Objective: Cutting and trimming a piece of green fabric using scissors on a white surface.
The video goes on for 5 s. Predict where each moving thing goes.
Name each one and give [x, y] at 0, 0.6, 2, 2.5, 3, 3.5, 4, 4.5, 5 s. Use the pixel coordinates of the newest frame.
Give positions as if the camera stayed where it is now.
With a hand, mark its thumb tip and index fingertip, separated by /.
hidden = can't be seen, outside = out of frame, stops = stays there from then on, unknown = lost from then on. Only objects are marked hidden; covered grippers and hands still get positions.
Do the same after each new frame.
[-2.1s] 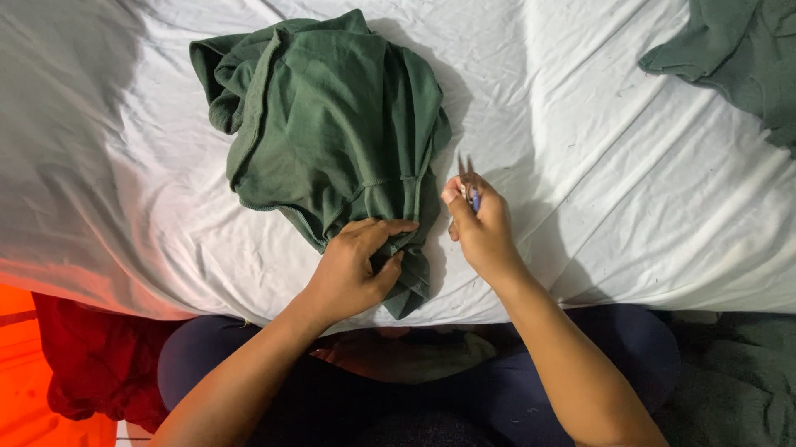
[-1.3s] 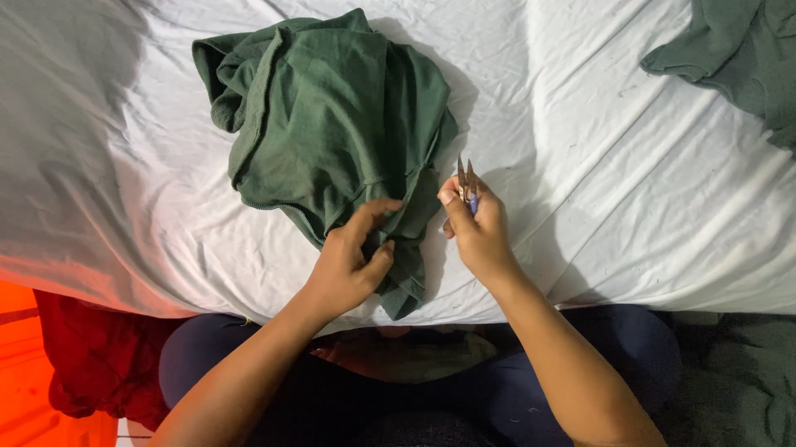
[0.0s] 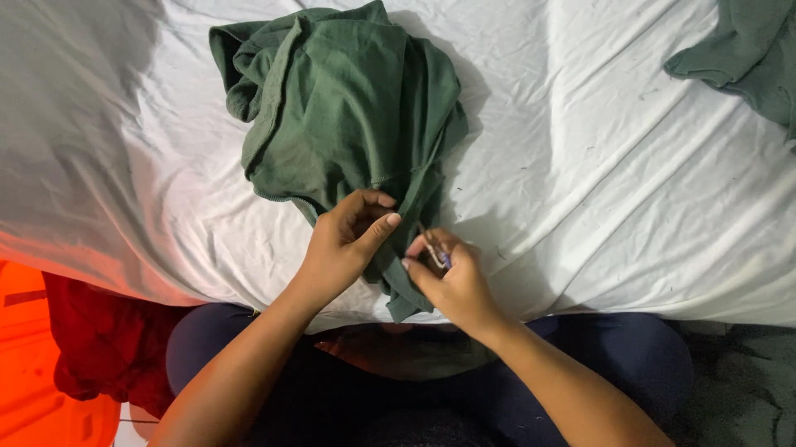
green fabric garment: [352, 134] [345, 134] [345, 133] [341, 140] [344, 143] [343, 143] [356, 144] [390, 144] [375, 143]
small thread snips with blue and white handles: [435, 250] [404, 290] [410, 283] [457, 207] [486, 211] [456, 224] [463, 224] [598, 165] [580, 169]
left hand: [395, 215]/[393, 203] [392, 204]/[388, 198] [386, 192]/[384, 195] [391, 207]/[402, 214] [374, 203]/[384, 211] [383, 206]/[395, 219] [402, 221]/[422, 220] [319, 170]/[295, 146] [257, 141]/[229, 129]
right hand: [404, 264]/[410, 254] [383, 282]/[389, 285] [387, 279]/[393, 282] [428, 204]/[436, 187] [455, 215]/[451, 213] [417, 215]/[427, 203] [422, 229]/[447, 195] [571, 149]/[570, 168] [551, 156]/[549, 165]

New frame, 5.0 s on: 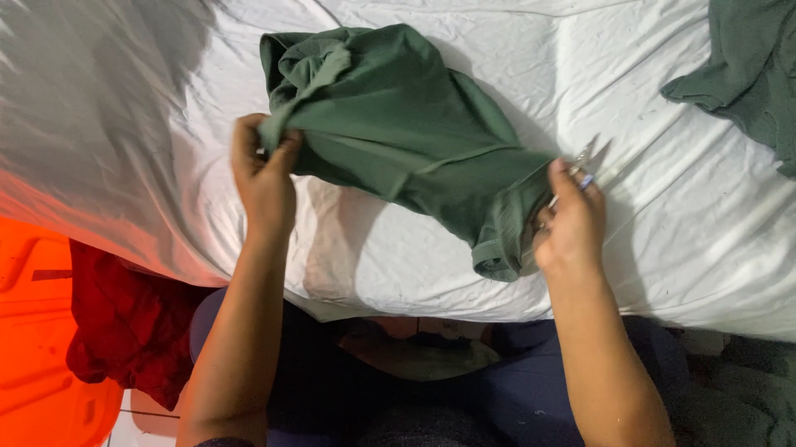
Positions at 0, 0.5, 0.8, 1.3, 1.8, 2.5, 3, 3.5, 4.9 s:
green fabric garment: [400, 139] [348, 145] [341, 141] [386, 118] [402, 145] [396, 132] [383, 125] [390, 131] [400, 135]
small thread snips with blue and white handles: [583, 170] [509, 163] [465, 104] [596, 58] [527, 171] [663, 149] [553, 179] [595, 183] [584, 183]
left hand: [293, 134]/[271, 121] [294, 158]/[303, 161] [415, 231]/[397, 193] [331, 171]/[332, 151] [315, 151]/[302, 144] [222, 131]/[235, 117] [223, 132]/[224, 115] [231, 154]/[246, 124] [275, 138]/[216, 93]
right hand: [558, 157]/[556, 166] [481, 168]/[477, 167] [431, 101]/[451, 115] [520, 54]/[577, 48] [500, 185]/[512, 157] [631, 137]/[646, 132] [537, 179]/[530, 172] [560, 177]/[564, 166] [559, 213]/[546, 178]

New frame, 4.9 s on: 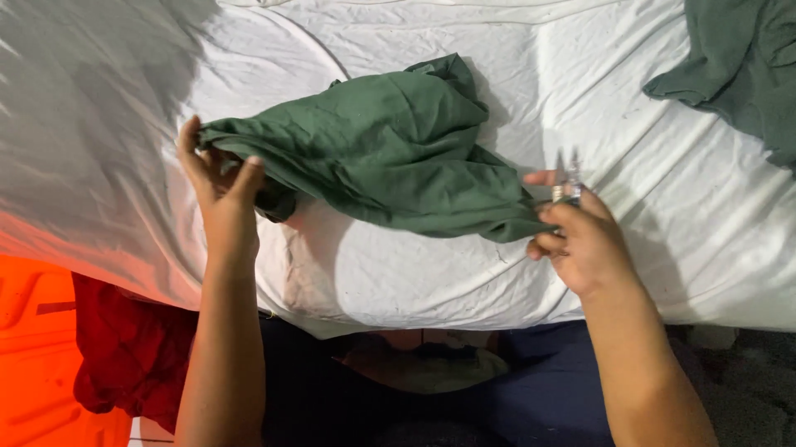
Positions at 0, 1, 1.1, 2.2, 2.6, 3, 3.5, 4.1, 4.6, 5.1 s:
green fabric garment: [379, 149] [376, 124] [380, 127] [375, 138] [370, 144] [368, 140] [363, 143] [367, 153] stops
small thread snips with blue and white handles: [566, 184] [644, 182] [641, 185] [600, 178] [592, 182] [472, 268] [461, 221] [562, 182] [494, 240] [455, 242]
left hand: [258, 160]/[197, 120] [204, 137]/[161, 115] [210, 141]/[173, 122] [394, 199]/[384, 192] [396, 215]/[391, 208] [435, 301]/[421, 203] [370, 250]/[372, 224] [341, 238]/[342, 222] [374, 240]/[383, 217] [413, 254]/[411, 226]
right hand: [544, 215]/[529, 181] [593, 199]/[599, 154] [593, 216]/[595, 157] [564, 214]/[545, 163] [556, 212]/[541, 166] [460, 286]/[429, 234] [441, 227]/[443, 194] [525, 173]/[535, 172] [444, 240]/[455, 219] [427, 245]/[423, 236]

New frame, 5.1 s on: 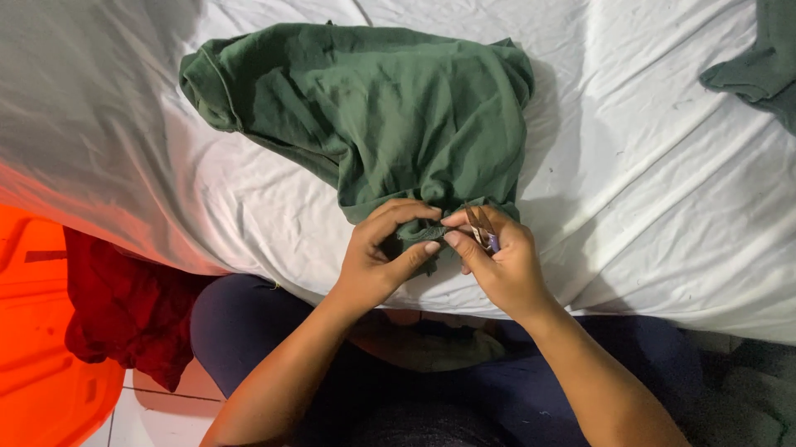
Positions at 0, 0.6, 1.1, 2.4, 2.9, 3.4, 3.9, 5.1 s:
small thread snips with blue and white handles: [483, 233] [545, 212] [492, 239] [488, 245] [516, 268] [531, 231] [517, 226] [502, 242]
left hand: [437, 243]/[438, 213] [432, 232]/[433, 228] [387, 203]/[407, 214] [358, 182]/[368, 156] [392, 203]/[400, 157] [431, 222]/[450, 171] [422, 214]/[427, 183] [464, 238]/[458, 224]
right hand: [452, 234]/[448, 224] [512, 207]/[506, 212] [464, 227]/[463, 227] [465, 242]/[461, 244] [487, 261]/[479, 261] [490, 220]/[493, 215] [482, 230]/[481, 221] [476, 224]/[472, 228]

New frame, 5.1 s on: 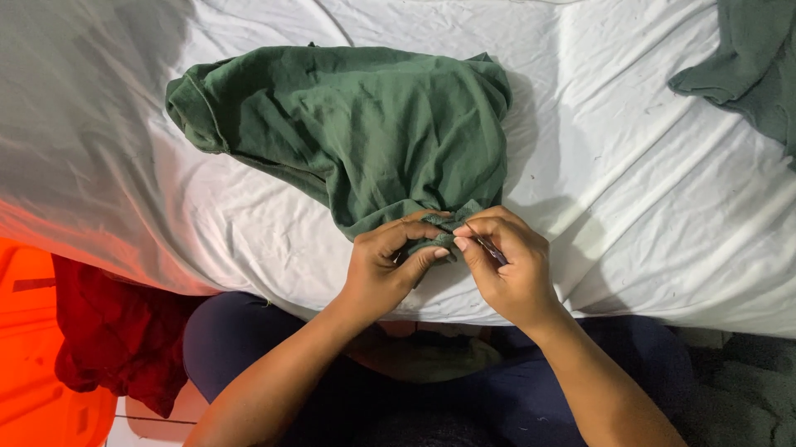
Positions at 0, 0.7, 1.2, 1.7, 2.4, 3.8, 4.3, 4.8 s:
small thread snips with blue and white handles: [486, 248] [477, 252] [470, 253] [484, 242] [480, 245] [433, 274] [447, 263] [449, 260]
left hand: [450, 247]/[444, 233] [449, 247]/[443, 239] [439, 242]/[441, 227] [437, 238]/[433, 220] [436, 233]/[438, 228] [420, 227]/[421, 235] [429, 235]/[431, 243] [430, 238]/[431, 251]
right hand: [461, 232]/[458, 236] [468, 235]/[461, 244] [464, 233]/[455, 241] [462, 231]/[459, 223] [446, 239]/[451, 232] [438, 288]/[422, 307] [450, 264]/[428, 285] [456, 256]/[433, 278]

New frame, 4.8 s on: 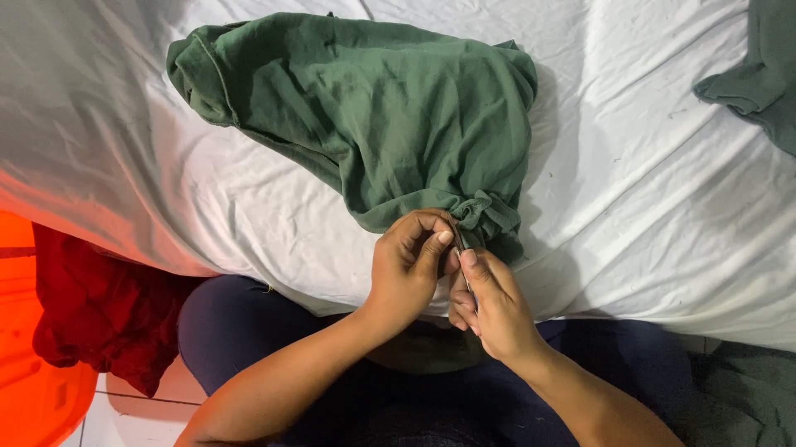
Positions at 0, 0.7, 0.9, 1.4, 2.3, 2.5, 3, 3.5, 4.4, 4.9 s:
small thread snips with blue and white handles: [464, 255] [521, 241] [531, 232] [512, 228] [507, 235] [505, 235] [460, 273] [462, 275] [467, 261] [475, 261]
right hand: [471, 251]/[445, 272] [520, 257]/[493, 249] [498, 239]/[506, 218] [492, 238]/[480, 230] [482, 239]/[471, 232] [479, 243]/[471, 237] [469, 275]/[442, 300] [471, 274]/[443, 300] [474, 257]/[455, 299] [486, 255]/[454, 279]

